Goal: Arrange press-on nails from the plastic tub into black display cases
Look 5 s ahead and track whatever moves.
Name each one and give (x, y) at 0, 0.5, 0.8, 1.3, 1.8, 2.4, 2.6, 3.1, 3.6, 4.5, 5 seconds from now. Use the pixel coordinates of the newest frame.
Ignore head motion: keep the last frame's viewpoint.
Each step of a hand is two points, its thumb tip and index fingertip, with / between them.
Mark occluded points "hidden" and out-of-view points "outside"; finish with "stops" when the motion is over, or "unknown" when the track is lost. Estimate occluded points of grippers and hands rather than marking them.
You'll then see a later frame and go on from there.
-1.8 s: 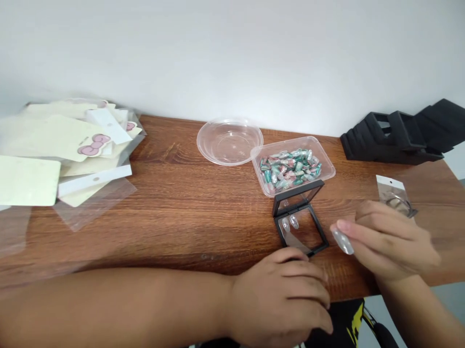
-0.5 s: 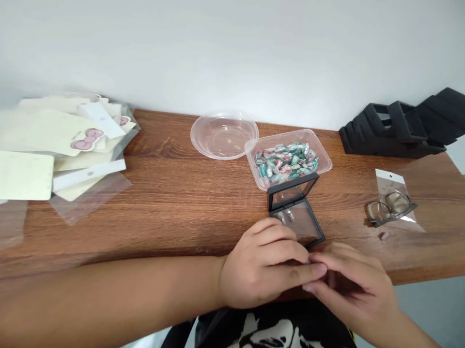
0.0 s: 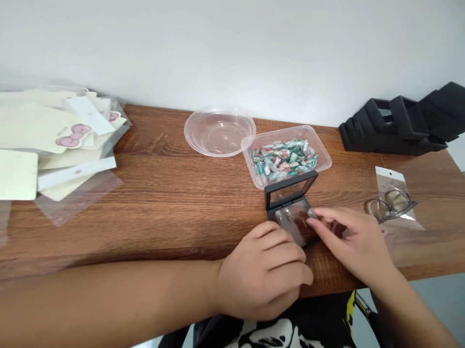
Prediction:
black hinged display case: (292, 207) (292, 205) (291, 205) (291, 203) (287, 202) (286, 202) (286, 202) (287, 202) (287, 205) (288, 208) (299, 231)
silver press-on nail: (312, 214) (294, 210) (290, 211) hidden hidden hidden hidden hidden (290, 212) (301, 229) (301, 229)
left hand: (298, 271)/(310, 276) (298, 277)/(301, 275) (299, 275)/(302, 273) (300, 278)/(308, 267) (298, 281)/(295, 275) (299, 280)/(303, 268) (301, 280)/(305, 266) (300, 285)/(304, 269) (300, 285)/(304, 269) (301, 285)/(302, 271) (300, 300)/(306, 300)
right hand: (312, 220)/(311, 217) (298, 216)/(300, 210) (297, 218)/(300, 222) (294, 220)/(286, 209) (291, 220)/(281, 210) (291, 221)/(281, 210) (287, 221)/(283, 205) (288, 218)/(281, 206) (296, 217)/(291, 209) (308, 207)/(313, 220) (309, 153)/(306, 152)

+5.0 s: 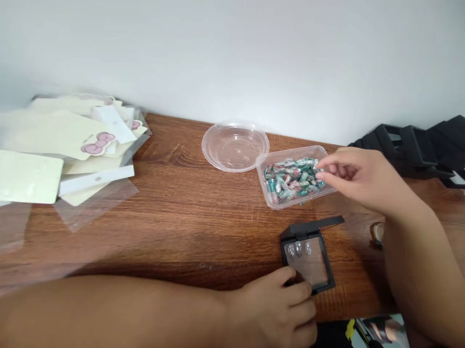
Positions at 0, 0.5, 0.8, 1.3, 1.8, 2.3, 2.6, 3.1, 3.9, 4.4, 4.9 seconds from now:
black hinged display case: (309, 255) (313, 259) (313, 259) (313, 259) (313, 259) (313, 259) (313, 259) (313, 259) (313, 259) (313, 259) (321, 256)
silver press-on nail: hidden hidden hidden hidden (316, 193) (316, 186) (320, 182) (331, 167) (364, 262) (347, 261) (327, 250)
left hand: (305, 326)/(310, 325) (300, 338)/(300, 340) (300, 332)/(301, 337) (302, 334)/(305, 335) (303, 336)/(305, 336) (300, 332)/(304, 333) (300, 332)/(304, 332) (307, 324)/(303, 323) (316, 318)/(317, 317) (315, 321)/(316, 322) (314, 334)/(318, 335)
right hand: (321, 176)/(318, 174) (314, 185)/(313, 191) (309, 186)/(319, 194) (320, 199)/(316, 195) (322, 194)/(321, 197) (320, 194)/(316, 188) (324, 189)/(323, 179) (333, 172)/(344, 166) (359, 263)/(398, 242) (346, 265)/(372, 256) (330, 259)/(333, 253)

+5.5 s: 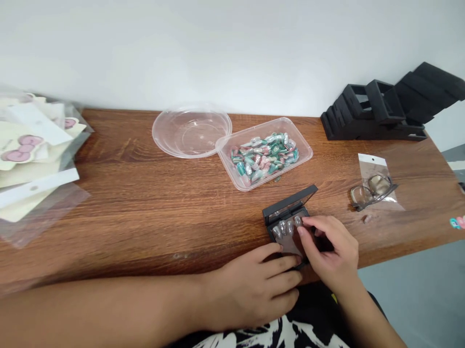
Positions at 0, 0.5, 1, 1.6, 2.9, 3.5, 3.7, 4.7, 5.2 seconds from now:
black hinged display case: (291, 225) (291, 223) (292, 221) (291, 220) (291, 219) (292, 217) (292, 217) (288, 215) (288, 215)
left hand: (293, 292)/(299, 293) (291, 274)/(301, 254) (290, 267)/(291, 229) (290, 267)/(290, 230) (291, 272)/(297, 239) (286, 271)/(299, 254) (290, 269)/(294, 250) stops
right hand: (304, 229)/(303, 225) (304, 229)/(300, 223) (298, 232)/(294, 221) (299, 230)/(290, 221) (303, 229)/(292, 218) (301, 229)/(293, 220) (300, 229)/(293, 219) (298, 233)/(284, 221) (302, 233)/(285, 220)

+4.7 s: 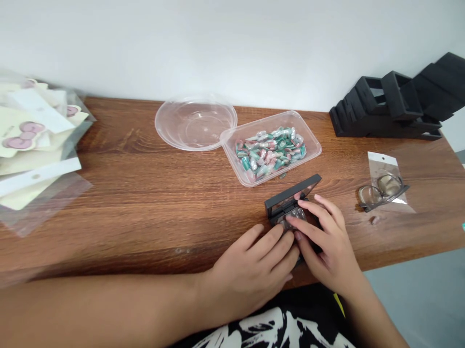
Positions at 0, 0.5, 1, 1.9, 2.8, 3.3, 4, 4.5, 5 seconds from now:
silver press-on nail: hidden hidden hidden hidden (260, 145) (257, 119) (261, 119) (272, 129) (285, 127)
left hand: (295, 270)/(299, 247) (295, 269)/(297, 246) (291, 273)/(308, 257) (290, 297)/(313, 295) (288, 288)/(308, 290) (287, 291)/(308, 290) (287, 293)/(306, 290) (288, 291)/(308, 286) (291, 289)/(306, 285)
right hand: (303, 232)/(289, 219) (307, 232)/(290, 218) (308, 234)/(299, 215) (273, 164)/(264, 163) (261, 144)/(261, 152) (260, 131)/(261, 133) (263, 138)/(275, 123) (275, 135)/(270, 137) (288, 136)/(282, 133)

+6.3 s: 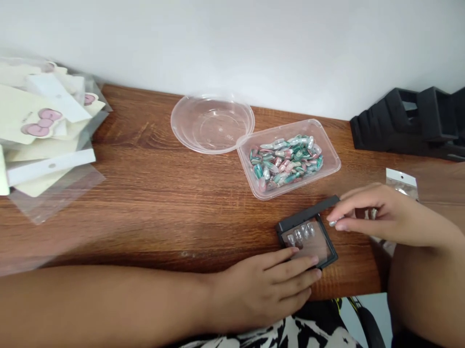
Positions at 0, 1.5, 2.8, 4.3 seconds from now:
black hinged display case: (308, 237) (298, 232) (292, 220) (289, 206)
silver press-on nail: (333, 223) (337, 220) (307, 235) hidden
left hand: (292, 299)/(310, 292) (293, 300)/(309, 291) (300, 281)/(318, 295) (300, 259)/(297, 247)
right hand: (339, 230)/(330, 229) (319, 238)/(303, 215) (329, 191)/(290, 218) (300, 240)/(280, 238)

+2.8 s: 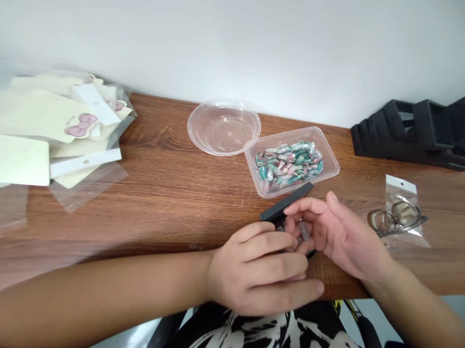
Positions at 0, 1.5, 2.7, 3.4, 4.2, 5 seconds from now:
black hinged display case: (291, 215) (288, 205) (289, 216) stops
silver press-on nail: (304, 230) hidden hidden hidden (298, 213) (299, 216)
left hand: (297, 273)/(312, 287) (297, 254)/(295, 243) (273, 270)/(293, 270) (286, 258)/(299, 264) (286, 276)/(272, 279) (288, 266)/(281, 269)
right hand: (325, 191)/(289, 215) (297, 234)/(279, 232) (286, 276)/(279, 271) (288, 253)/(285, 252) (304, 215)/(305, 217) (303, 221)/(312, 229)

